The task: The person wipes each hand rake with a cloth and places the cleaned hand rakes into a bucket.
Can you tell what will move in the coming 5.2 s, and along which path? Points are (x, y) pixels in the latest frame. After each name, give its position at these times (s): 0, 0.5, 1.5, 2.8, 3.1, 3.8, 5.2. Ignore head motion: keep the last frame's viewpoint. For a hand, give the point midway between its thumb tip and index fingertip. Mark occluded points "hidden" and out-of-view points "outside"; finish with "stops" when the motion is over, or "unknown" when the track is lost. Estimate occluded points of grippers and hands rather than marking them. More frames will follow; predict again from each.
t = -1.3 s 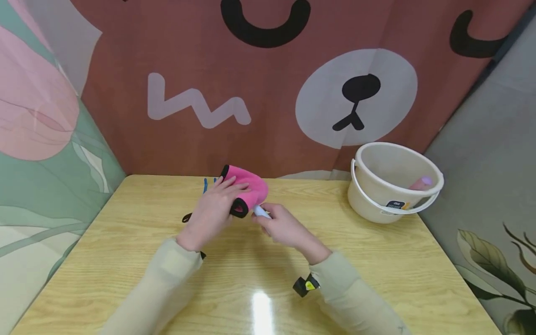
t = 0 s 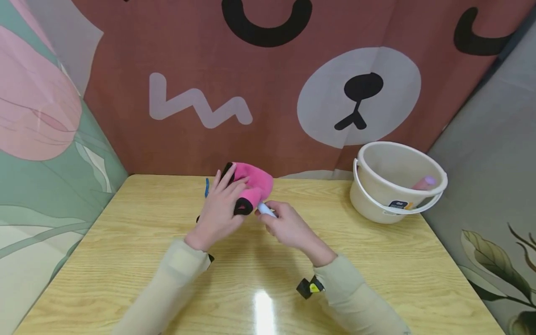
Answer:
pink cloth with black trim: (250, 185) (253, 190) (230, 174) (231, 178) (230, 175) (237, 176) (237, 175)
left hand: (250, 196) (250, 197) (236, 183) (244, 190) (244, 186) (249, 184) (239, 179)

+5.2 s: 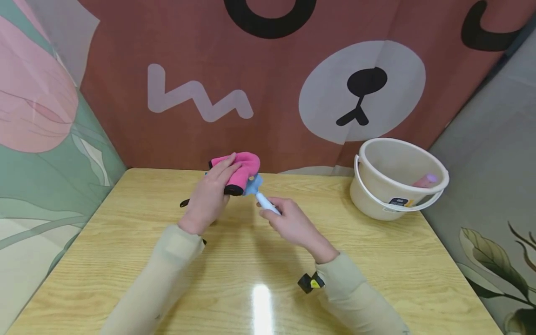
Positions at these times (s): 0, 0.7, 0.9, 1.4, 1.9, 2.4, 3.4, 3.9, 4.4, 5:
pink cloth with black trim: (237, 171) (205, 159) (215, 165) (230, 177) (230, 177) (234, 181) (250, 193) (238, 187) (213, 166) (223, 170)
light blue hand rake: (258, 195) (261, 191) (255, 195) (255, 199) (255, 195) (255, 193) (257, 182) (254, 187) (252, 200) (254, 194)
left hand: (239, 175) (197, 151) (208, 158) (228, 168) (227, 176) (230, 178) (250, 196) (225, 173) (202, 158) (227, 176)
right hand: (260, 209) (266, 209) (262, 214) (263, 216) (263, 217) (266, 217) (262, 207) (262, 213) (262, 223) (262, 218)

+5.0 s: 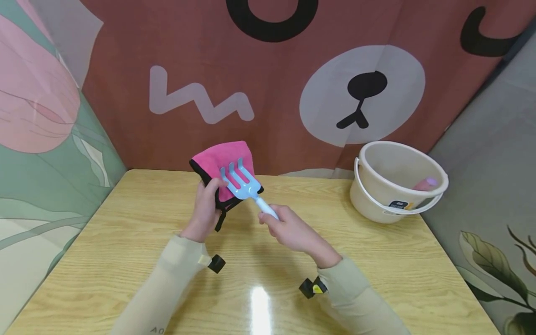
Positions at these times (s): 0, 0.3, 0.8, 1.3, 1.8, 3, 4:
pink cloth with black trim: (224, 171) (231, 176) (244, 184) (252, 191) (250, 189) (218, 164) (224, 173)
light blue hand rake: (255, 195) (254, 194) (258, 186) (261, 183) (259, 187) (253, 202) (252, 196)
left hand: (228, 177) (233, 182) (242, 190) (252, 189) (243, 185) (213, 168) (224, 179)
right hand: (262, 220) (261, 218) (262, 211) (265, 208) (263, 211) (261, 225) (259, 221)

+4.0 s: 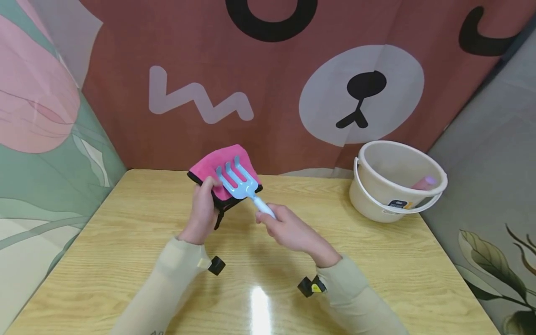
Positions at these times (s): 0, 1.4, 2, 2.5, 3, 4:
pink cloth with black trim: (224, 173) (251, 192) (237, 184) (221, 174) (223, 175) (216, 177)
light blue hand rake: (252, 195) (255, 189) (253, 194) (253, 203) (256, 206) (274, 190)
left hand: (223, 179) (251, 197) (238, 185) (217, 165) (218, 168) (202, 168)
right hand: (259, 220) (263, 213) (263, 218) (263, 226) (267, 228) (282, 213)

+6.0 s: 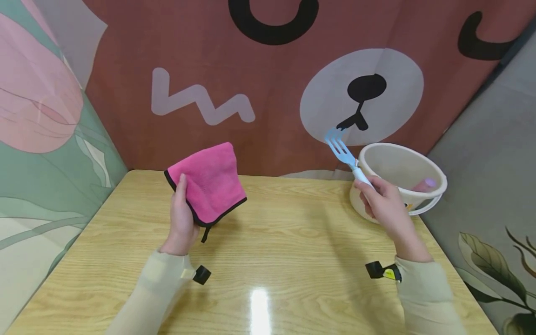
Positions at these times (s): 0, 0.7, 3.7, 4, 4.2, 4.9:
pink cloth with black trim: (209, 182) (212, 186) (219, 189) stops
light blue hand rake: (353, 167) (401, 154) (437, 178) (439, 177) (439, 178) (437, 181)
left hand: (193, 172) (200, 174) (207, 177) stops
right hand: (358, 186) (407, 174) (435, 182) (434, 177) (438, 172) (434, 176)

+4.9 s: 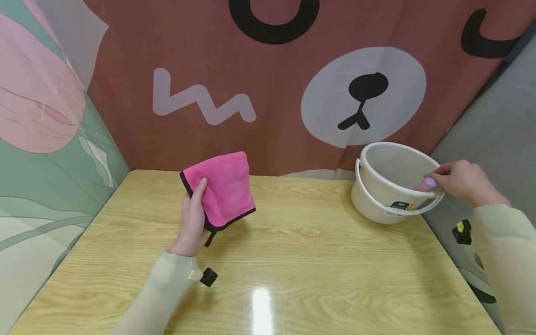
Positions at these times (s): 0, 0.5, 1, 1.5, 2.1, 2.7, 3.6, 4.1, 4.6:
pink cloth with black trim: (221, 190) (218, 189) (210, 186) (201, 184) (190, 182) (178, 180) (169, 179) (171, 180) (175, 180)
left hand: (210, 177) (207, 176) (196, 174) (186, 172) (174, 172) (162, 171) (153, 170) (155, 172) (157, 171)
right hand: (436, 176) (442, 161) (435, 146) (414, 139) (357, 144) (278, 168) (219, 204) (222, 208) (225, 220)

